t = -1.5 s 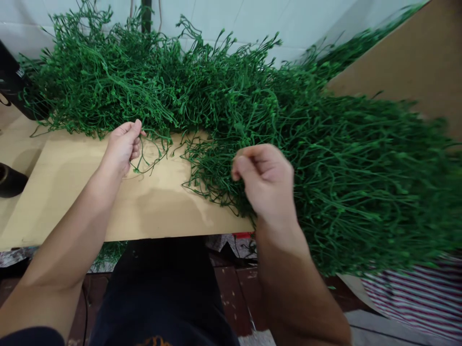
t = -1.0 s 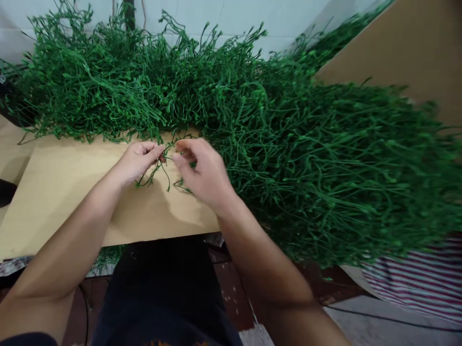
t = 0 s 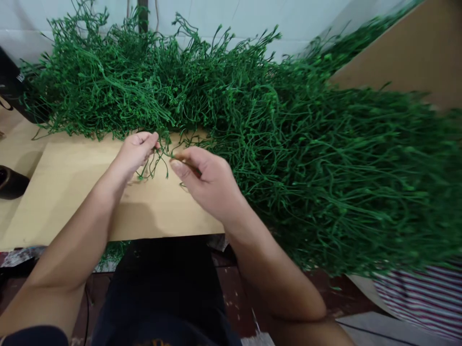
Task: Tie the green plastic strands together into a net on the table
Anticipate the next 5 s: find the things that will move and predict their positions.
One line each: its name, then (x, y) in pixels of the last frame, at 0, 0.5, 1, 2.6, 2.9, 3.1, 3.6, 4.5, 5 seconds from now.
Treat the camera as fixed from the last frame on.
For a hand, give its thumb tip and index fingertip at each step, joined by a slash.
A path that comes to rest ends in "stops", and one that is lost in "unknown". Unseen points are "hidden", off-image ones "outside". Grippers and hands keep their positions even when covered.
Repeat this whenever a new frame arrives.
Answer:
small green plastic sprig: (157, 157) (159, 163) (142, 156) hidden hidden hidden hidden hidden hidden
bunch of green plastic strands: hidden hidden hidden hidden hidden hidden hidden (109, 94) outside
left hand: (154, 133)/(154, 148) (170, 144)/(164, 154) (129, 124)/(130, 134) (59, 276)/(74, 272) (53, 254)/(61, 259) (47, 260)/(58, 263) (138, 179)/(143, 188) (156, 159)/(154, 164) (153, 154)/(155, 161)
right hand: (170, 171)/(170, 176) (164, 162)/(167, 172) (142, 224)/(131, 231) (199, 183)/(198, 178) (191, 181)/(190, 178) (179, 170)/(176, 162) (139, 135)/(141, 123) (100, 101)/(105, 99) outside

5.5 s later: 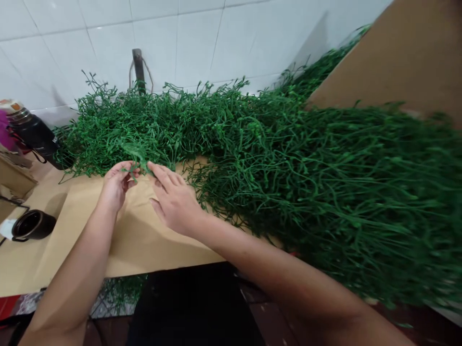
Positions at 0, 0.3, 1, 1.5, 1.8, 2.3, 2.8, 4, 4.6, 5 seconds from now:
bunch of green plastic strands: (139, 160) (143, 165) (149, 179) (63, 127) (95, 164) (156, 178) (160, 179) (161, 185) (160, 186) (164, 184)
left hand: (136, 168)/(134, 168) (138, 173)/(139, 162) (146, 173)/(140, 167) (71, 158)/(65, 147) (81, 168)/(75, 153) (141, 169)/(143, 173) (150, 179)/(152, 179) (159, 181)/(157, 182) stops
right hand: (150, 199)/(145, 179) (144, 206)/(140, 182) (139, 209)/(135, 201) (140, 215)/(133, 204) (146, 203)/(142, 198) (185, 163)/(181, 163) (169, 174)/(163, 163) (167, 177)/(167, 180) (166, 178)/(173, 185) (172, 168)/(171, 176)

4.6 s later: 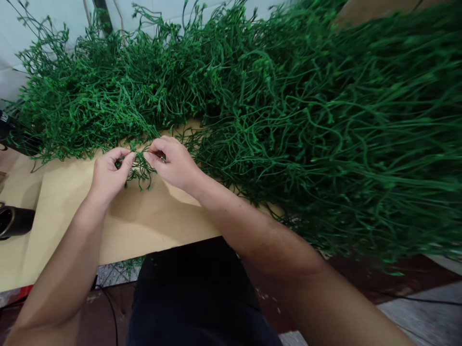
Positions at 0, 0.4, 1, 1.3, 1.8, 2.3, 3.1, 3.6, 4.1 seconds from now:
right hand: (146, 154)/(155, 161) (151, 140)/(151, 151) (148, 173)/(159, 188) (206, 150)/(214, 166) (179, 142)/(174, 128) (143, 152)/(144, 153) (158, 152)/(156, 158) (150, 156)/(158, 162) (149, 157)/(144, 164)

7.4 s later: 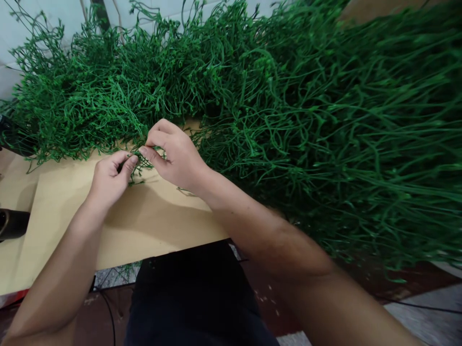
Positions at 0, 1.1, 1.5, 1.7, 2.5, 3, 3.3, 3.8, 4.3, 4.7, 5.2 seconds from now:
bunch of green plastic strands: (141, 160) (133, 161) (137, 171) (137, 173) (138, 175) (137, 179) (135, 176) (140, 166) (137, 164) (141, 163) (141, 164)
left hand: (137, 159)/(130, 173) (149, 171)/(147, 177) (141, 170)/(144, 168) (143, 155)/(143, 164) (151, 164)/(146, 173) (146, 152)/(144, 164) (138, 147)/(139, 163) (158, 168)/(155, 178) (158, 172)/(152, 183) (158, 172)/(151, 183) (151, 166)/(148, 175)
right hand: (141, 149)/(148, 158) (145, 174)/(153, 184) (153, 165)/(147, 170) (150, 172)/(149, 178) (145, 192)/(152, 202) (151, 197)/(154, 208) (250, 120)/(241, 144) (185, 143)/(183, 139) (163, 166)/(153, 156) (167, 170)/(164, 168) (167, 163)/(162, 161)

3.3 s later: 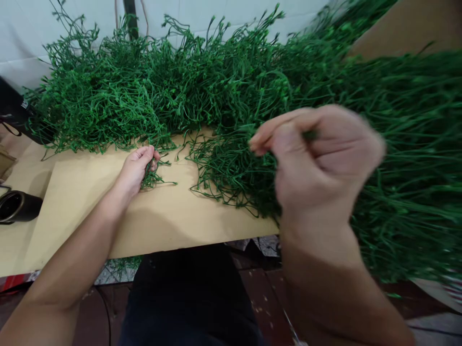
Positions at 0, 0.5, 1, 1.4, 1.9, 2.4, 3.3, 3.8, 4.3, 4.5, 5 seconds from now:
bunch of green plastic strands: (152, 171) (158, 161) (156, 159) (160, 159) (159, 160) (159, 160) (155, 164) (155, 163) (161, 162) (161, 163) (155, 161)
left hand: (158, 143)/(158, 159) (175, 166)/(172, 175) (175, 169)/(168, 179) (175, 169)/(166, 179) (168, 163)/(164, 171) (165, 163)/(158, 172) (172, 164)/(166, 173) (165, 158)/(158, 173) (174, 167)/(164, 177) (170, 172)/(165, 177) (160, 165)/(156, 174)
right hand: (282, 125)/(271, 146) (211, 143)/(208, 139) (181, 164)/(172, 154) (183, 168)/(181, 166) (184, 162)/(180, 159) (181, 168)/(186, 172) (238, 132)/(245, 110) (175, 163)/(180, 172) (178, 150)/(184, 168) (178, 146)/(184, 163) (174, 162)/(182, 176)

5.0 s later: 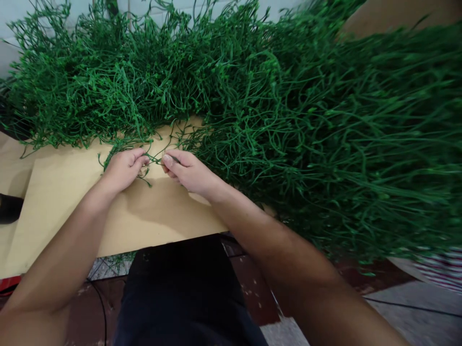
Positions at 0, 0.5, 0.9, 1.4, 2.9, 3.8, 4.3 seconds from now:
bunch of green plastic strands: (140, 156) (124, 155) (137, 156) (141, 160) (138, 159) (142, 155) (147, 149)
left hand: (146, 160)/(143, 169) (139, 149)/(133, 162) (154, 162)/(147, 171) (152, 166)/(149, 174) (145, 142)/(149, 160) (141, 148)/(141, 160) (151, 146)/(146, 159)
right hand: (159, 156)/(167, 170) (167, 180)/(168, 187) (162, 160)/(155, 156) (160, 152)/(175, 164) (146, 168)/(145, 161) (156, 152)/(168, 130) (146, 159)/(152, 160)

